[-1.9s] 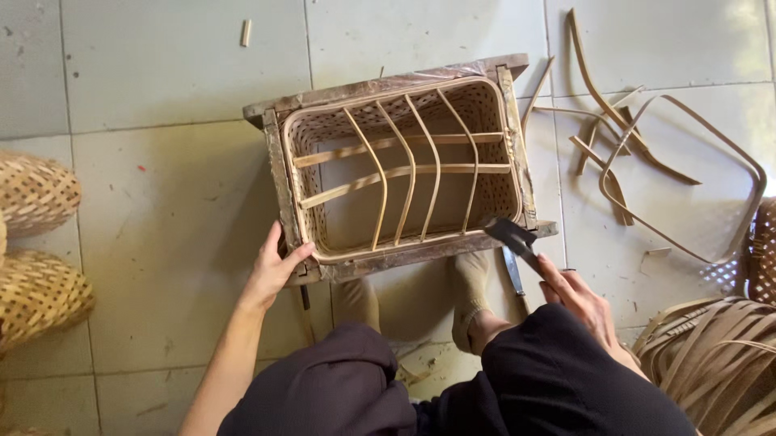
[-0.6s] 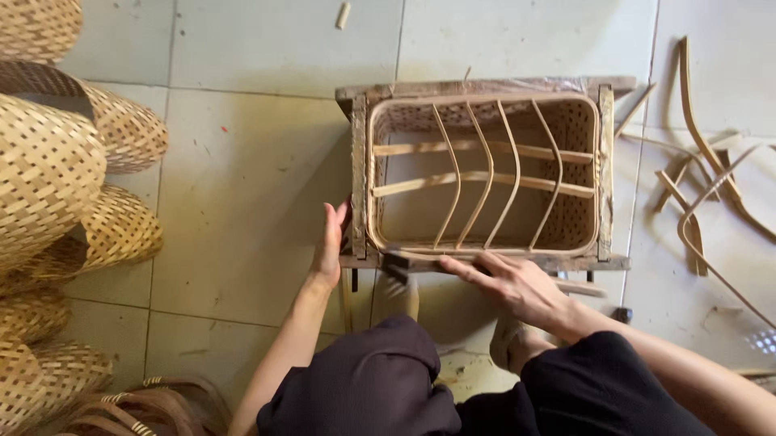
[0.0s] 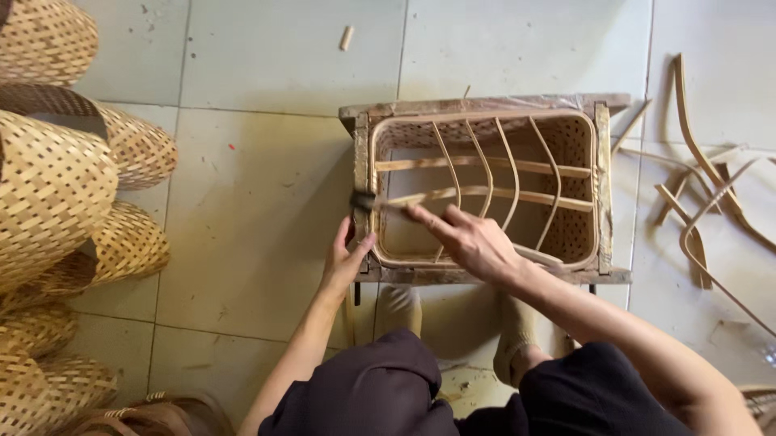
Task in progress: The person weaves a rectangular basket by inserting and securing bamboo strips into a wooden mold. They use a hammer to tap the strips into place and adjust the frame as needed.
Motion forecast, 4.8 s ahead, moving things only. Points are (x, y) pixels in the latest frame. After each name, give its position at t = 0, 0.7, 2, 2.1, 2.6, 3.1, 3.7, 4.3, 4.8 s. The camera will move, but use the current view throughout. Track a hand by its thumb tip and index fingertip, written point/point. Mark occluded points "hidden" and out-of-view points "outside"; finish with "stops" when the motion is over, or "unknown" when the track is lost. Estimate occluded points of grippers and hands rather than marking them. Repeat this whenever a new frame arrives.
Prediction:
wooden mold holding a woven basket: (483, 191) (494, 194) (496, 196) (495, 198) (492, 198) (483, 191) (453, 195) (472, 132) (462, 184)
hammer with wooden handle: (443, 226) (653, 153) (572, 133) (491, 134) (499, 131) (675, 241) (611, 278) stops
left hand: (365, 234)/(353, 215) (393, 196)/(371, 158) (388, 157)/(377, 145) (388, 157)/(379, 144) (387, 152)/(357, 128) (407, 145)/(431, 117) (334, 208)/(340, 195) (292, 172)/(298, 163) (334, 193)/(335, 185)
right hand: (443, 229)/(412, 203) (645, 185)/(643, 156) (562, 163)/(543, 136) (489, 162)/(468, 128) (498, 156)/(486, 122) (649, 271)/(674, 264) (562, 200)/(562, 189) (651, 177)/(651, 165) (577, 214)/(583, 192)

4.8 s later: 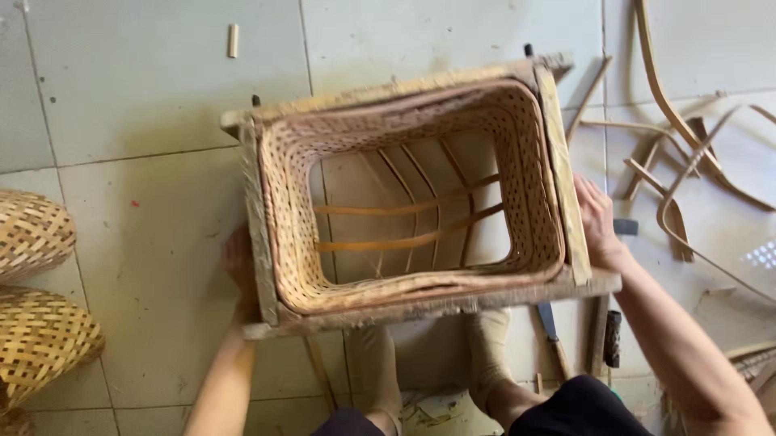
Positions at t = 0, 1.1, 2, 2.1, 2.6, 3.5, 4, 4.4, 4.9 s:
wooden mold holding a woven basket: (409, 200) (389, 207) (392, 201) (392, 206) (382, 211) (392, 201) (390, 215) (397, 221) (395, 212)
hammer with wooden handle: (603, 303) (670, 312) (491, 259) (478, 260) (407, 271) (344, 227) (530, 135) (585, 222) (555, 218)
left hand: (268, 230)/(269, 218) (291, 228)/(251, 199) (291, 218)/(253, 189) (291, 219)/(253, 190) (258, 216)/(233, 194) (261, 210)/(252, 190) (275, 212)/(247, 190) (293, 216)/(253, 184) (294, 216)/(256, 188)
right hand: (553, 204)/(556, 178) (618, 228)/(617, 241) (472, 272)/(488, 279) (462, 268)/(477, 279) (383, 274)/(386, 272) (317, 210)/(331, 232) (532, 140)/(531, 143) (580, 173)/(582, 168) (427, 208)/(418, 188)

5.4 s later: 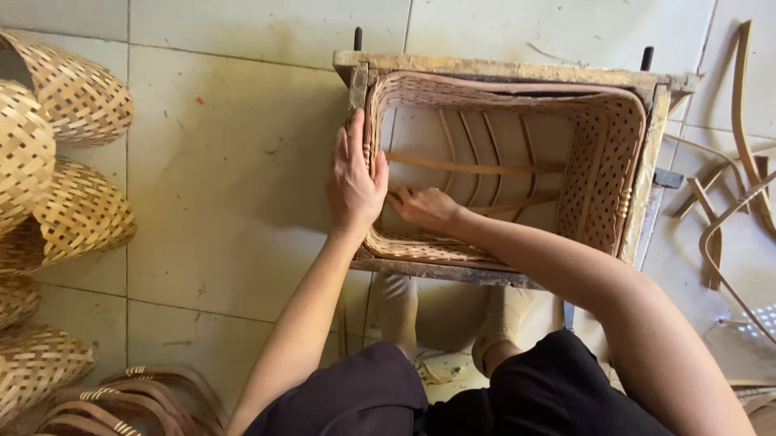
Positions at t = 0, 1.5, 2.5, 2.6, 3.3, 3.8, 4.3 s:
wooden mold holding a woven basket: (500, 170) (486, 167) (496, 180) (495, 180) (533, 139) (497, 161) (501, 170)
left hand: (380, 155)/(356, 115) (364, 153)/(347, 113) (359, 146)/(339, 116) (345, 147)/(344, 127) (331, 128)/(343, 117) (340, 193)/(346, 183) (433, 281)/(440, 257)
right hand: (407, 204)/(392, 193) (405, 195)/(381, 180) (457, 197)/(432, 182) (623, 158)/(607, 145) (690, 220)/(688, 209) (629, 234)/(647, 206) (636, 231)/(656, 216)

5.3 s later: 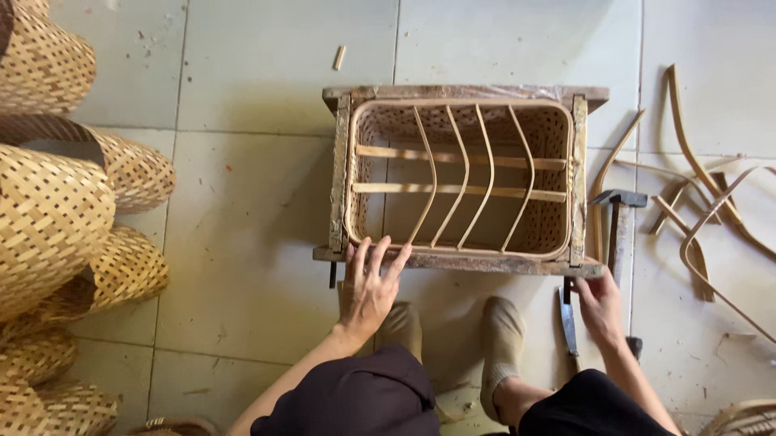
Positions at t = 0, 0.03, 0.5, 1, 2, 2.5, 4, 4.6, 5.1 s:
wooden mold holding a woven basket: (461, 179) (460, 183) (422, 137) (360, 113) (344, 81) (269, 32) (247, 31) (251, 69) (251, 69)
empty wooden mold: hidden hidden outside outside outside outside outside (590, 148) (577, 227)
curved bamboo strip: (599, 182) (599, 182) (599, 182) (569, 203) (676, 236) (701, 214) hidden (729, 338) (729, 338)
left hand: (395, 275)/(407, 245) (397, 275)/(408, 246) (348, 209)/(337, 183) (453, 190)/(470, 150) (415, 171)/(424, 116) (321, 122)/(299, 61) (371, 95)/(373, 44) (542, 85)/outside (451, 170)/(426, 168)
right hand: (577, 278)/(580, 263) (575, 283)/(576, 269) (494, 284)/(516, 253) (573, 179)/(600, 148) (725, 216)/(718, 232) (639, 245)/(647, 219) outside (601, 271)/(581, 258) (643, 338)/(614, 316)

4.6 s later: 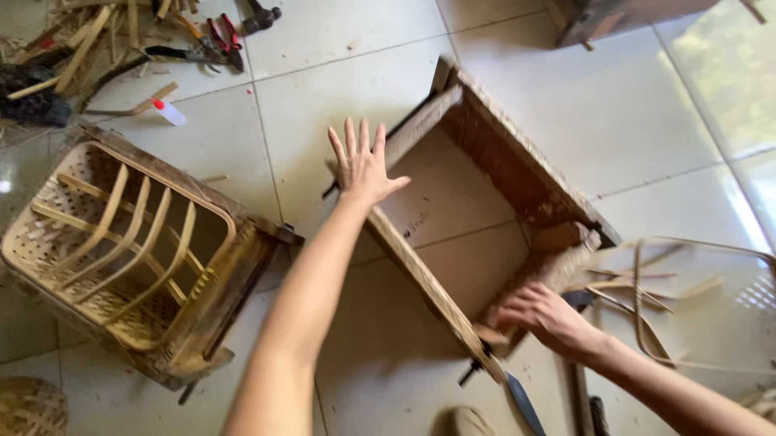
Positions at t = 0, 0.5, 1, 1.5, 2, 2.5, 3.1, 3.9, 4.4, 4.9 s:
empty wooden mold: (467, 218) (509, 299) (505, 338) (506, 351) (464, 333) (460, 344) (440, 292) (448, 312) (452, 342) (443, 326)
left hand: (407, 181)/(381, 120) (365, 271)/(344, 274) (379, 354)/(338, 344) (396, 248)/(389, 223) (339, 306)/(314, 292) (368, 413)/(336, 411) (361, 421)/(348, 356) outside/(376, 413) outside/(359, 404) outside/(372, 407)
right hand: (518, 324)/(499, 317) (585, 364)/(554, 352) outside (485, 422)/(464, 424) (506, 357)/(501, 361) (531, 312)/(525, 290) (511, 408)/(480, 399) outside/(496, 422) outside/(540, 423) outside/(530, 435)

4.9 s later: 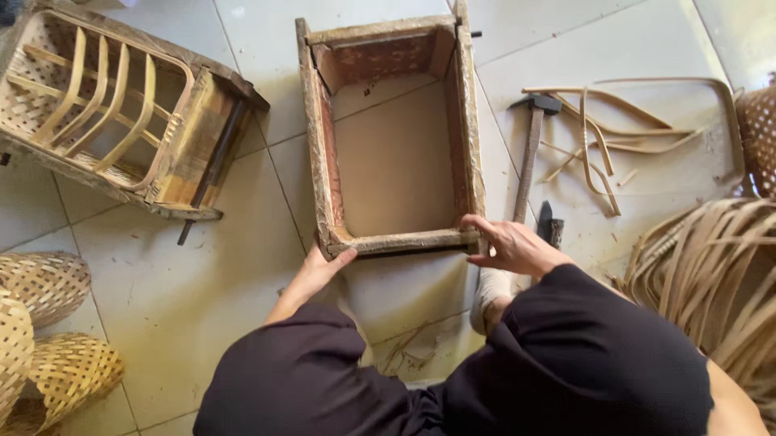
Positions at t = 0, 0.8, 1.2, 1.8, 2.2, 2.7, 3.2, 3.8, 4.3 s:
empty wooden mold: (390, 139) (404, 146) (405, 153) (398, 144) (402, 148) (400, 146) (403, 145) (392, 172) (390, 159)
left hand: (354, 255)/(347, 235) (320, 222)/(310, 187) (345, 87)/(306, 44) (342, 83)/(303, 34) (382, 70)/(378, 47) (382, 73)/(381, 55) (305, 21)/(297, 51) (319, 65)/(315, 70) (320, 54)/(315, 57)
right hand: (469, 261)/(463, 222) (485, 195)/(462, 174) (397, 55)/(374, 34) (389, 53)/(363, 27) (453, 84)/(467, 62) (452, 78)/(460, 52) (445, 73)/(455, 43) (478, 71)/(468, 70) (481, 71)/(474, 69)

